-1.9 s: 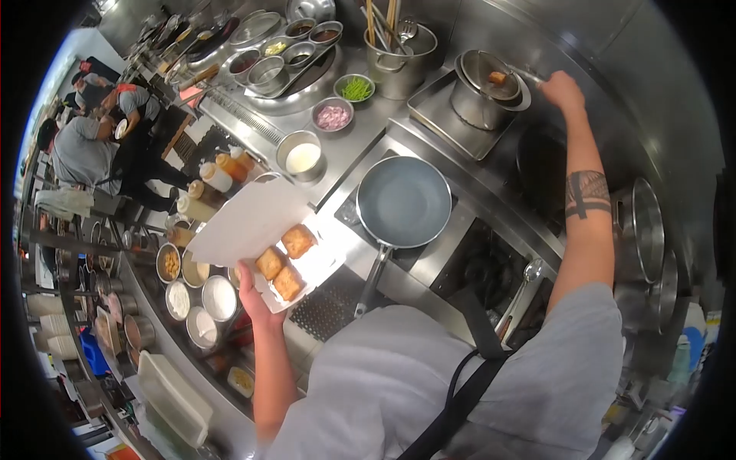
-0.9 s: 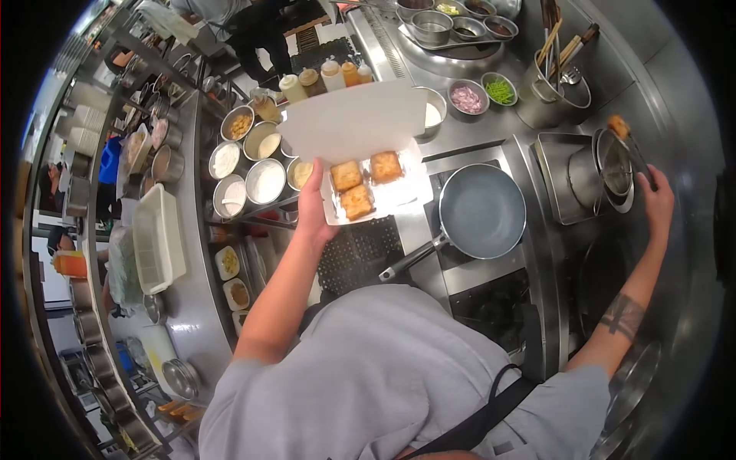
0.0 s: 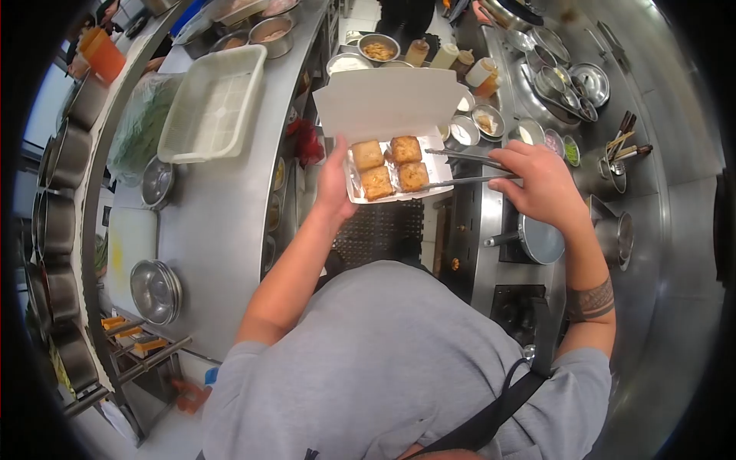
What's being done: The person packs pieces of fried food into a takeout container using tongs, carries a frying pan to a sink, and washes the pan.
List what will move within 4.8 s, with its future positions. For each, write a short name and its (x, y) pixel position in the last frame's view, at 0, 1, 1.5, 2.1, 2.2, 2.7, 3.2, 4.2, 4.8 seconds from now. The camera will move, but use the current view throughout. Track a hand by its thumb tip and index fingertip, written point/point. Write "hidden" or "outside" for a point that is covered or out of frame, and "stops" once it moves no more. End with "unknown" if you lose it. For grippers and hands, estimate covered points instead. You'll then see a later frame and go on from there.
white takeout container: (389, 140) (188, 251) (168, 229) (146, 221) (138, 220) (135, 229) (127, 234) hidden hidden
metal tongs: (469, 169) (326, 234) (335, 239) (335, 239) (334, 240) (351, 229) (367, 211) hidden hidden
golden fried food piece: (413, 176) (224, 233) (201, 217) (177, 198) (161, 196) hidden hidden hidden hidden
left hand: (340, 136)/(371, 134) (186, 273)/(194, 257) (163, 249)/(172, 240) (147, 246)/(152, 232) (138, 248)/(143, 234) (144, 242)/(129, 248) (213, 203)/(212, 195) (233, 390)/(222, 395) (130, 381)/(123, 371)
right hand: (499, 185)/(499, 159) (353, 237)/(345, 216) (360, 248)/(357, 227) (357, 250)/(356, 229) (356, 251)/(353, 230) (369, 245)/(375, 225) (378, 238)/(382, 229) (422, 323)/(421, 317) (380, 345)/(382, 334)

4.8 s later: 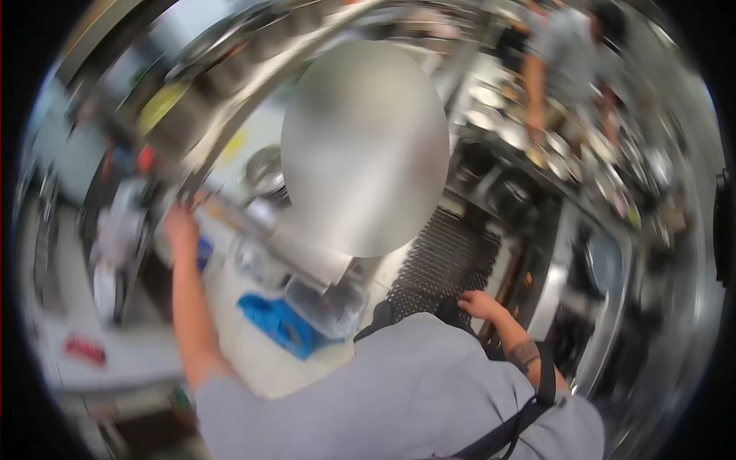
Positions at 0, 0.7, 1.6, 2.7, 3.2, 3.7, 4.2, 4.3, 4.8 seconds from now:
left hand: (188, 214)/(188, 202) (207, 210)/(196, 211) (393, 257)/(390, 255) outside/(595, 11) (592, 18)/(611, 29) (705, 178)/(716, 207) (479, 256)/(479, 256) (474, 253)/(473, 253) (505, 275)/(499, 272)
right hand: (462, 304)/(465, 298) (473, 364)/(472, 361) (505, 307)/(502, 305) (518, 244)/(516, 248) (445, 309)/(448, 308) (434, 351)/(433, 350) (373, 372)/(371, 370) (378, 374)/(376, 372) (458, 380)/(459, 378)

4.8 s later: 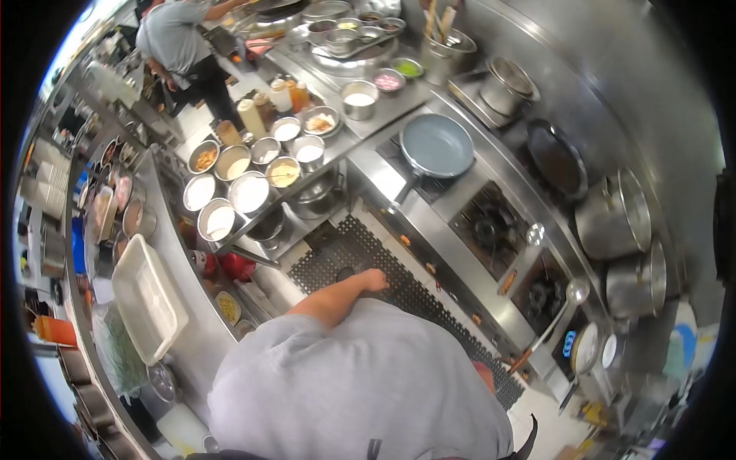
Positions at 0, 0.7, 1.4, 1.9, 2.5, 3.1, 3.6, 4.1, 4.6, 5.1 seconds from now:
left hand: (388, 285)/(382, 286) (289, 262)/(286, 268) (377, 372)/(373, 373) (366, 390)/(363, 386) (347, 400)/(345, 401) (350, 400)/(349, 403) outside outside outside outside
right hand: (468, 368)/(467, 365) (685, 332)/(710, 176) unknown

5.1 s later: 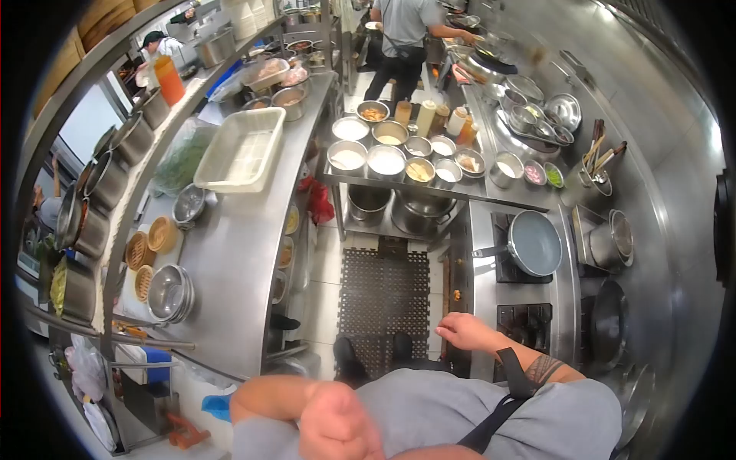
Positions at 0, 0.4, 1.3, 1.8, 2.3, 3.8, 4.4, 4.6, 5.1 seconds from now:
left hand: (371, 449)/(355, 444) outside/(389, 456) (330, 455)/(329, 452) (277, 381)/(277, 376) (299, 325)/(299, 314) (359, 210)/(351, 211) (340, 217)/(334, 220) (344, 187)/(338, 187) (330, 227)/(330, 228)
right hand: (440, 332)/(442, 330) (443, 338)/(446, 336) (419, 334)/(423, 331) (440, 380)/(446, 376) (394, 316)/(397, 318) (391, 227)/(388, 230) (390, 213)/(390, 217) (402, 218)/(402, 223) (428, 292)/(425, 292)

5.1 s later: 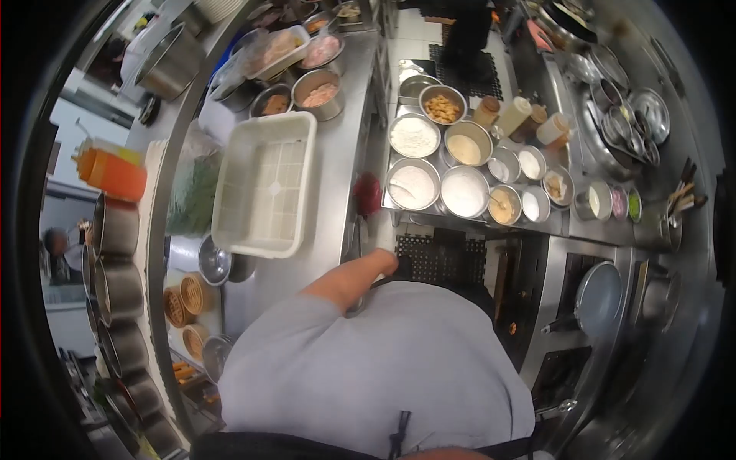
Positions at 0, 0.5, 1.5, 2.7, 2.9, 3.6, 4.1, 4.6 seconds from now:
gray nonstick frying pan: (599, 299) (599, 299) (599, 299) outside outside outside outside outside
left hand: (392, 273)/(390, 269) (372, 275)/(374, 273) (458, 339)/(453, 334) outside outside outside outside outside
right hand: (489, 345)/(485, 345) (496, 345)/(495, 342) (449, 422)/(445, 425) outside outside outside outside outside

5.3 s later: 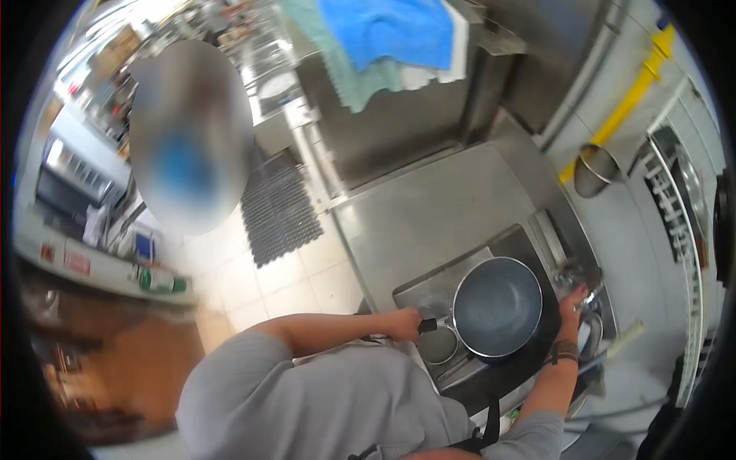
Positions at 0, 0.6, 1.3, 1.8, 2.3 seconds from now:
gray nonstick frying pan: (497, 307) (508, 308) (517, 334) (507, 321) (513, 324)
left hand: (419, 341)/(413, 335) (444, 353)/(436, 353) (444, 364)/(442, 362) (443, 360)/(441, 359) (445, 358)/(444, 355)
right hand: (568, 293)/(578, 284) (539, 299)/(544, 297) (518, 308)/(526, 300) (487, 318)/(487, 310) (490, 325)/(490, 327)

